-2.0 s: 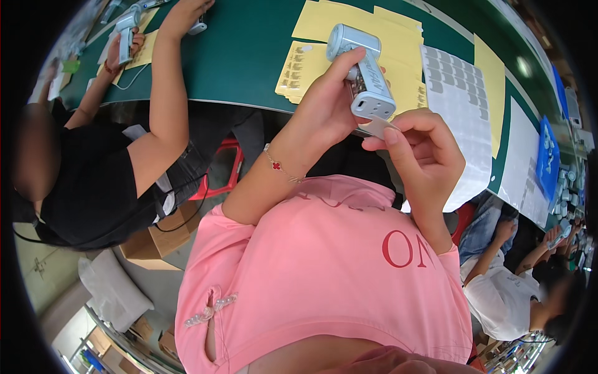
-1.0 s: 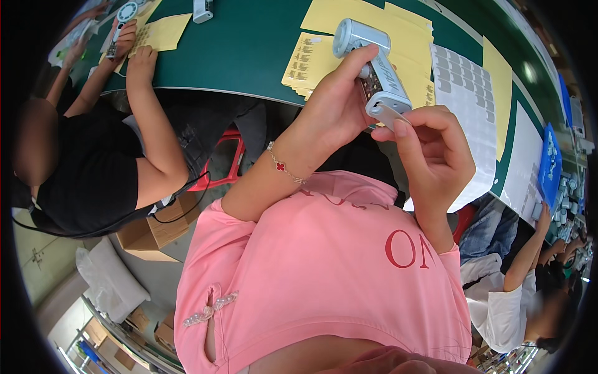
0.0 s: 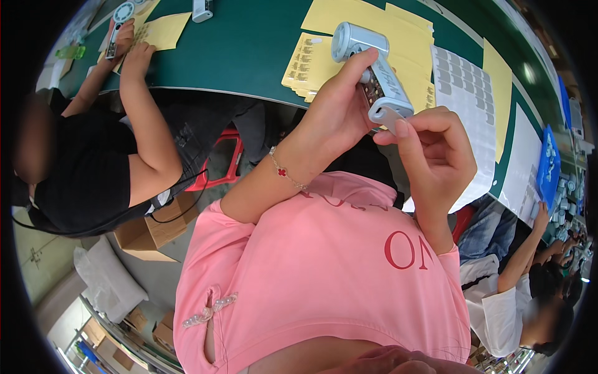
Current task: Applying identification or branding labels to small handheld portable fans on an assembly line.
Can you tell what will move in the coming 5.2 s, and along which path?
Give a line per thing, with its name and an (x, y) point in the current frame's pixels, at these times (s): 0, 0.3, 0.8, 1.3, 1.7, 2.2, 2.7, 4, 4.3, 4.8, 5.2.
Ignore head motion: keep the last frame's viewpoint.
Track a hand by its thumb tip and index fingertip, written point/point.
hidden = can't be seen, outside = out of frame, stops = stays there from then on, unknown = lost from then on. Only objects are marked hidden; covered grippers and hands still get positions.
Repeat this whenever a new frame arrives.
light blue handheld fan: (373, 67) (373, 68) (371, 68) (349, 59) (353, 64) (373, 65) outside outside stops
long white sheet of grey stickers: (469, 120) (469, 120) (469, 120) (469, 120) (469, 120) (469, 120) (469, 120) (469, 120) (469, 120) (464, 136) (464, 140)
stack of yellow printed label sheets: (353, 75) (353, 75) (353, 75) (353, 75) (353, 75) (353, 75) (353, 75) (364, 88) stops
small grey sticker: (390, 118) (391, 118) (390, 119) (387, 112) (382, 128) (381, 121) hidden hidden hidden hidden hidden
left hand: (370, 47)/(391, 55) (369, 48)/(388, 55) (369, 48)/(389, 56) (345, 43)/(364, 47) (347, 51)/(373, 57) (356, 49)/(393, 62) (281, 69)/(275, 58) (309, 115)/(309, 76) (305, 109)/(308, 72) (329, 123)/(328, 80) (406, 184)/(404, 168)
right hand: (397, 126)/(406, 122) (399, 127)/(406, 126) (398, 126)/(406, 127) (389, 126)/(399, 114) (388, 118)/(448, 92) (373, 127)/(381, 78) (284, 19)/(274, 9) (387, 142)/(398, 117) (392, 142)/(402, 116) (456, 142)/(469, 132) (459, 138)/(474, 130)

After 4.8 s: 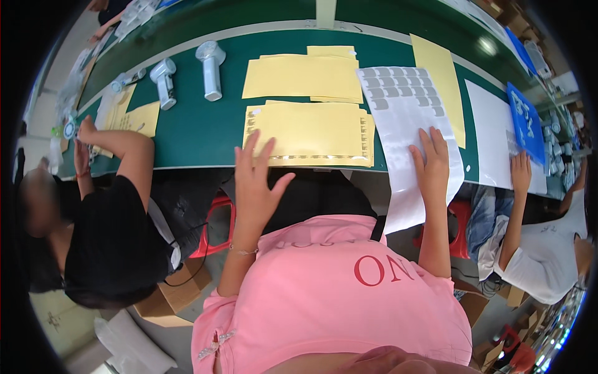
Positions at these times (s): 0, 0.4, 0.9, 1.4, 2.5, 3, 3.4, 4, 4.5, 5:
long white sheet of grey stickers: (412, 138) (413, 142) (417, 156) (433, 154) (418, 111) (418, 115) (414, 114) (415, 112) (414, 109) (424, 106)
left hand: (288, 173)/(272, 139) (382, 204)/(378, 190) (393, 195)/(392, 197) (404, 180)/(403, 183) (369, 209)/(373, 206) (387, 159)/(405, 177) (386, 187)/(395, 193) (350, 175)/(359, 178) (349, 175)/(358, 179) (353, 173)/(365, 177)
right hand: (415, 147)/(424, 131) (415, 142)/(427, 127) (462, 200)/(452, 198) (493, 240)/(462, 204) (439, 180)/(434, 174) (432, 178)/(427, 170) (431, 180)/(425, 177) (436, 181)/(430, 180) (437, 183)/(429, 180) (448, 187)/(440, 187)

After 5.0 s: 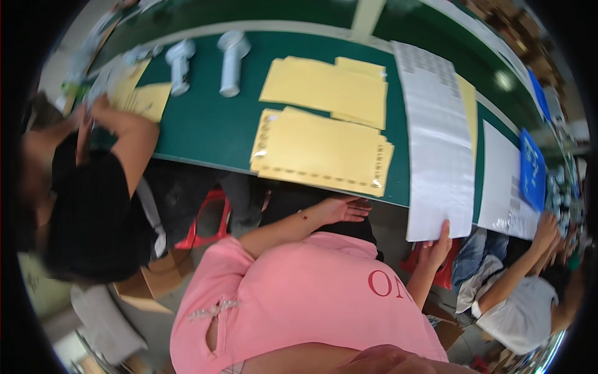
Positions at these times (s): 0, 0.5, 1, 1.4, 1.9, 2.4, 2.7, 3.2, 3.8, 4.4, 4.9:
light blue handheld fan: hidden hidden (473, 159) (473, 162) (418, 148) (321, 118) (346, 121) (339, 138) (292, 131) (299, 146) (311, 161)
small grey sticker: hidden hidden hidden hidden hidden hidden hidden (451, 91) (465, 96) (349, 200) (340, 202)
left hand: (356, 193)/(367, 198) (314, 195)/(329, 201) (265, 180)/(246, 139) (263, 181)/(245, 148) (371, 123)/(417, 151) (297, 108)/(332, 119) (320, 114)/(350, 115) (317, 131)/(353, 135) (273, 112)/(311, 117) (288, 125)/(309, 128) (302, 135)/(329, 144)
right hand: (448, 222)/(439, 221) (454, 221)/(443, 217) (403, 220)/(403, 207) (463, 134)/(473, 130) (408, 171)/(439, 148) (378, 165)/(374, 156) (459, 97)/(459, 95) (457, 96)/(455, 92) (469, 95)/(471, 95) (357, 205)/(363, 193) (342, 209)/(351, 200)

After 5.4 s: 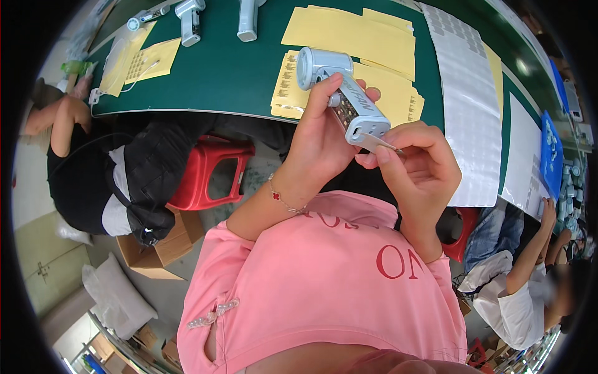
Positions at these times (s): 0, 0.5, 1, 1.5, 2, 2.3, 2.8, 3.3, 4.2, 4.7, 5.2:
light blue handheld fan: (342, 93) (341, 93) (342, 94) (340, 95) (340, 96) (331, 93) (338, 100) (343, 98) (268, 71) (264, 69) (271, 58)
small grey sticker: (374, 142) (373, 141) (373, 141) (372, 140) (371, 140) (375, 139) (365, 151) (370, 151) hidden hidden hidden
small white tab: hidden hidden hidden hidden hidden hidden hidden hidden (307, 64) (307, 66) (305, 79)
small clear printed label: hidden hidden hidden hidden hidden hidden hidden hidden (295, 64) (295, 64) (294, 76)
left hand: (332, 73)/(361, 86) (331, 74)/(360, 86) (331, 74)/(360, 86) (330, 75)/(359, 87) (329, 77)/(357, 87) (322, 79)/(352, 81) (322, 85)/(359, 88) (326, 84)/(367, 90) (292, 67)/(273, 72) (280, 58)/(282, 67) (286, 48)/(281, 61)
right hand: (379, 151)/(388, 138) (380, 150)/(387, 139) (379, 149)/(388, 140) (380, 147)/(389, 142) (378, 146)/(387, 141) (378, 144)/(387, 137) (367, 150)/(394, 101) (362, 149)/(364, 115) (317, 67)/(319, 61) (311, 66)/(315, 66) (312, 77)/(316, 75)

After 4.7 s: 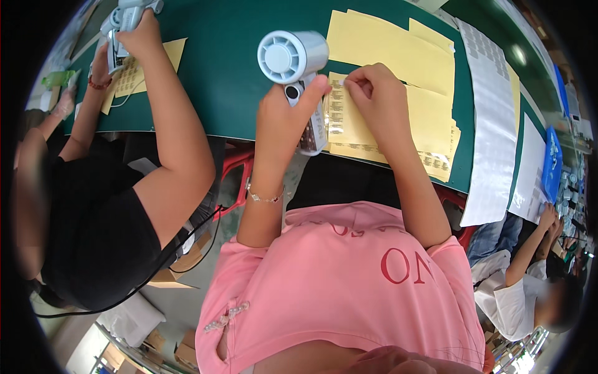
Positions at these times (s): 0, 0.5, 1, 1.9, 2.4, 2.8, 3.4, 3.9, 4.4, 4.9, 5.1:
light blue handheld fan: (299, 86) (306, 73) (306, 76) (405, 120) (403, 108) (403, 116) (404, 121) (402, 128) (269, 33) (274, 41) (274, 41)
small white tab: (344, 82) (344, 99) (410, 125) (424, 199) (422, 180) (416, 191) (414, 192) (409, 190) (475, 149) (487, 86) (440, 123)
small clear printed label: (336, 83) (337, 99) hidden hidden hidden (411, 193) (407, 194) (402, 194) hidden hidden hidden
left hand: (324, 78)/(316, 82) (330, 66)/(314, 74) (314, 78)/(327, 62) (405, 111)/(420, 117) (389, 90)/(414, 97) (394, 99)/(414, 104) (396, 103)/(415, 106) (396, 110)/(410, 121) (290, 33)/(256, 30) (309, 70)/(285, 46) (329, 127)/(319, 105)
right hand: (349, 83)/(353, 83) (354, 99)/(358, 97) (413, 124)/(410, 119) (420, 194)/(420, 188) (423, 171)/(422, 169) (418, 181)/(421, 177) (415, 183)/(422, 182) (410, 183)/(416, 183) (476, 141)/(498, 105) (486, 74)/(494, 58) (442, 124)/(443, 110)

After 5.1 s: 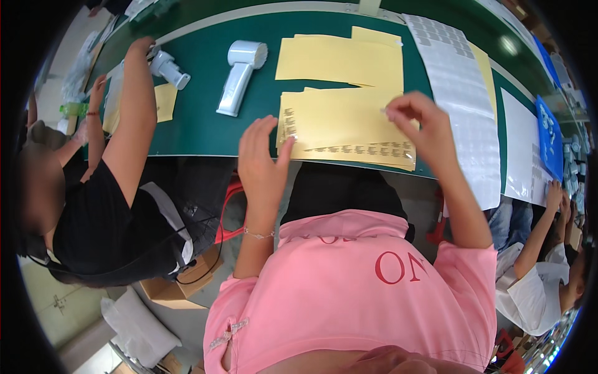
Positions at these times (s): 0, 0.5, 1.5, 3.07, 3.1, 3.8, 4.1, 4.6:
small white tab: (385, 111) (354, 118) (302, 112) (302, 113) (302, 113) (302, 113) (302, 113) hidden
left hand: (289, 138)/(275, 120) (313, 154)/(314, 135) (315, 154)/(316, 135) (315, 156)/(304, 129) (315, 155)/(304, 129) (301, 156)/(286, 132) (297, 156)/(278, 129) (282, 153)/(275, 129)
right hand: (392, 114)/(390, 100) (357, 119)/(360, 115) (310, 109)/(315, 106) (358, 161)/(358, 144) (359, 160)/(358, 144) (358, 162)/(358, 147) (411, 151)/(429, 130) (373, 160)/(397, 129)

